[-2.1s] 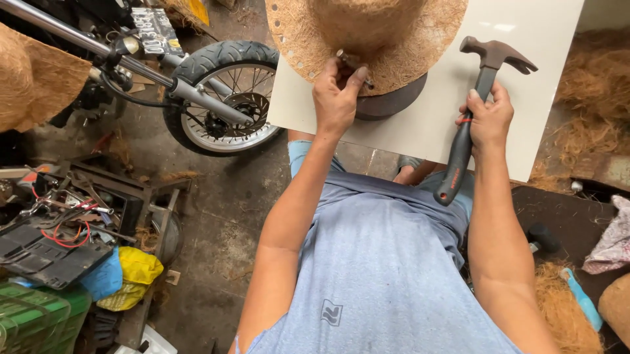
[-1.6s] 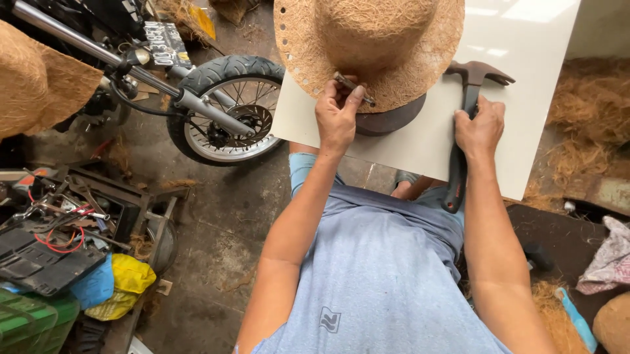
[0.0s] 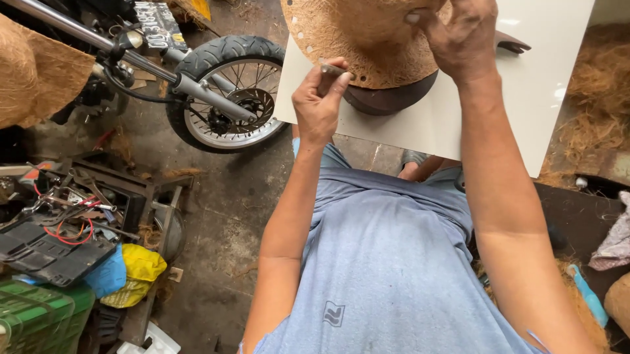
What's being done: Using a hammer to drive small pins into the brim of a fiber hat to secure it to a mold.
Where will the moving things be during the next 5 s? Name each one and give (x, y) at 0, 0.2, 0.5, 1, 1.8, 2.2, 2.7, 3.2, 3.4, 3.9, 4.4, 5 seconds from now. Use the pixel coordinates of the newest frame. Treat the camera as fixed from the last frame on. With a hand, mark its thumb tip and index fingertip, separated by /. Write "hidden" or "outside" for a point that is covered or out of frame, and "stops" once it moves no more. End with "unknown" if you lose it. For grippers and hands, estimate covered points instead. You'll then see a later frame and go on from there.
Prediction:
metal hole punch: (335, 71) (354, 68) (392, 57) (377, 63) (419, 64) (432, 64) (436, 65) (441, 72) (445, 70) (447, 79) (446, 81) (401, 78)
fiber hat with holes in the brim: (366, 22) (382, 13) stops
left hand: (349, 79)/(343, 60) (369, 80)/(363, 56) (388, 73)/(390, 55) (377, 80)/(381, 64) (412, 78)/(418, 62) (427, 79)/(430, 65) (432, 80)/(435, 68) (438, 84)/(439, 75) (442, 81)/(445, 75) (443, 86)/(445, 84) (442, 87)/(447, 85) (395, 82)/(402, 75)
right hand: (406, 11)/(420, 11) (448, 5)/(446, 19) (385, 69)/(389, 51) (397, 64)/(395, 53) (416, 85)/(424, 68) (435, 85)/(439, 72) (446, 87)/(448, 74) (444, 93)/(451, 85) (447, 93)/(454, 84) (450, 98)/(455, 90) (465, 100)/(467, 89) (473, 130)/(473, 125)

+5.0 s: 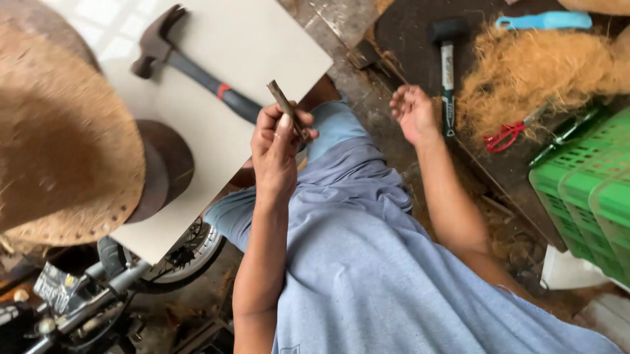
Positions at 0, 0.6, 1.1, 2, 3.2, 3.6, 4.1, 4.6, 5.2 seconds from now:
metal hole punch: (288, 110) (258, 132) (252, 134) (241, 119) (281, 104) (279, 105) (276, 107) (280, 110) (271, 104)
left hand: (284, 118)/(290, 106) (251, 131)/(255, 119) (255, 142)/(248, 127) (249, 130)/(237, 123) (243, 151)/(231, 147) (233, 171)/(223, 168) (239, 164)/(232, 160) (258, 123)/(262, 102) (262, 123)/(259, 103)
right hand: (404, 98)/(401, 93) (390, 103)/(392, 107) (387, 107)/(384, 100) (252, 133)/(238, 113) (276, 114)/(272, 105) (274, 117)/(271, 109) (271, 118)/(269, 112) (284, 116)/(279, 112) (286, 113)/(286, 112)

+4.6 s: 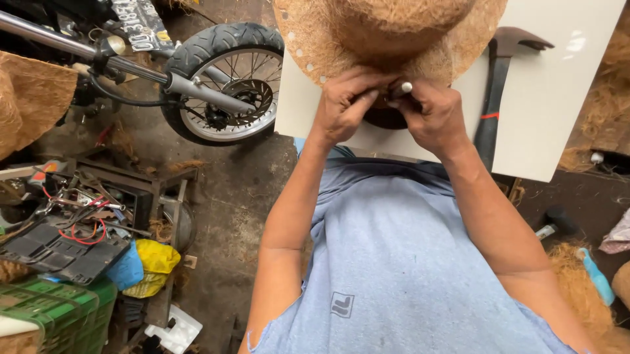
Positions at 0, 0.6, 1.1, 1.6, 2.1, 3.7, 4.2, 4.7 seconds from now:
claw hammer with black handle: (491, 106) (491, 106) (491, 106) (491, 106) (479, 116) (476, 131) (463, 136) (465, 141)
metal hole punch: (400, 91) (395, 82) (397, 78) (361, 70) (376, 71) hidden hidden hidden
left hand: (375, 95)/(394, 77) (379, 96)/(390, 76) (400, 86)/(393, 74) (371, 85)/(371, 69) (377, 90)/(375, 82) unknown
right hand: (399, 99)/(399, 93) (399, 96)/(403, 96) (401, 100)/(401, 76) (504, 128)/(519, 107) (474, 117)/(483, 100) (485, 133)/(488, 99) (470, 145)/(474, 111) (471, 150)/(476, 115)

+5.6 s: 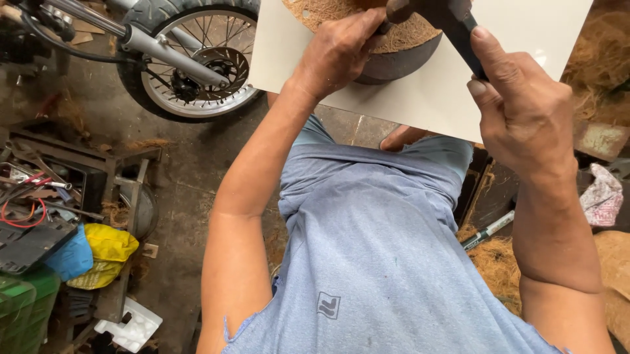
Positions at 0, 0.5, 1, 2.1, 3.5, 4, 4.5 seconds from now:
claw hammer with black handle: (471, 54) (599, 47) (466, 45) (478, 86) (481, 74) (470, 81) (470, 80)
metal hole punch: (384, 27) (389, 23) (384, 27) (367, 8) (364, 12) (368, 10) (378, 12)
left hand: (378, 37)/(386, 14) (380, 38)/(389, 14) (381, 39)/(391, 15) (377, 30)/(376, 5) (367, 32)/outside (381, 25)/(375, 3) (387, 30)/outside
right hand: (479, 76)/(479, 36) (555, 71)/(544, 42) (501, 68)/(500, 30) (471, 103)/(481, 56) (475, 87)/(493, 35) (462, 98)/(477, 44) (461, 94)/(477, 42)

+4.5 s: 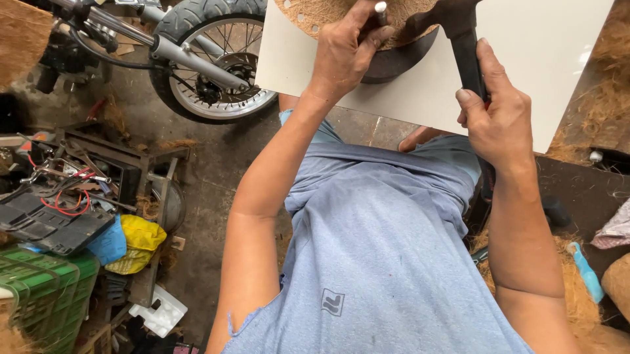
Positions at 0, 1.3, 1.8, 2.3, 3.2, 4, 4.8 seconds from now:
claw hammer with black handle: (472, 81) (472, 81) (471, 81) (506, 69) (576, 57) (522, 54) (502, 68)
metal hole punch: (379, 16) (388, 17) (387, 17) (386, 20) (385, 26) (391, 25) (372, 13)
left hand: (389, 33)/outside (391, 26)/(388, 24) (392, 27)/(387, 22) (387, 38)/(388, 36) (388, 37)/(388, 29) (388, 38)/(392, 21) (389, 31)/(382, 16)
right hand: (466, 96)/(480, 42) (464, 91)/(485, 36) (463, 92)/(483, 37) (497, 73)/(521, 15) (533, 88)/(526, 51) (502, 54)/outside (504, 48)/(518, 18)

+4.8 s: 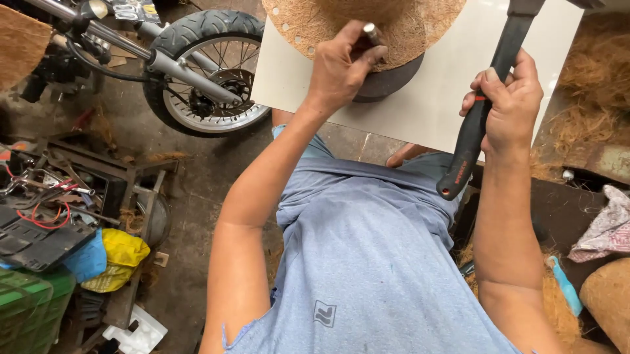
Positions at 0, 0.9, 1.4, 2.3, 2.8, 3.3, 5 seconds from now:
claw hammer with black handle: (486, 88) (459, 51) (475, 86) (479, 95) (480, 96) (484, 100) (542, 55)
metal hole punch: (370, 35) (348, 51) (385, 34) (393, 25) (394, 24) (395, 28) (392, 35)
fiber hat with holes in the brim: (364, 16) (361, 6) (363, 30) stops
left hand: (386, 51)/(379, 39) (367, 58)/(359, 39) (394, 48)/(395, 35) (392, 39)/(392, 25) (391, 37)/(395, 24) (391, 36)/(390, 31) (384, 45)/(389, 38)
right hand: (488, 71)/(500, 45) (464, 22)/(477, 22) (478, 63)/(490, 63) (484, 71)/(494, 69) (486, 70)/(494, 68) (499, 69)/(502, 66) (536, 62)/(565, 17)

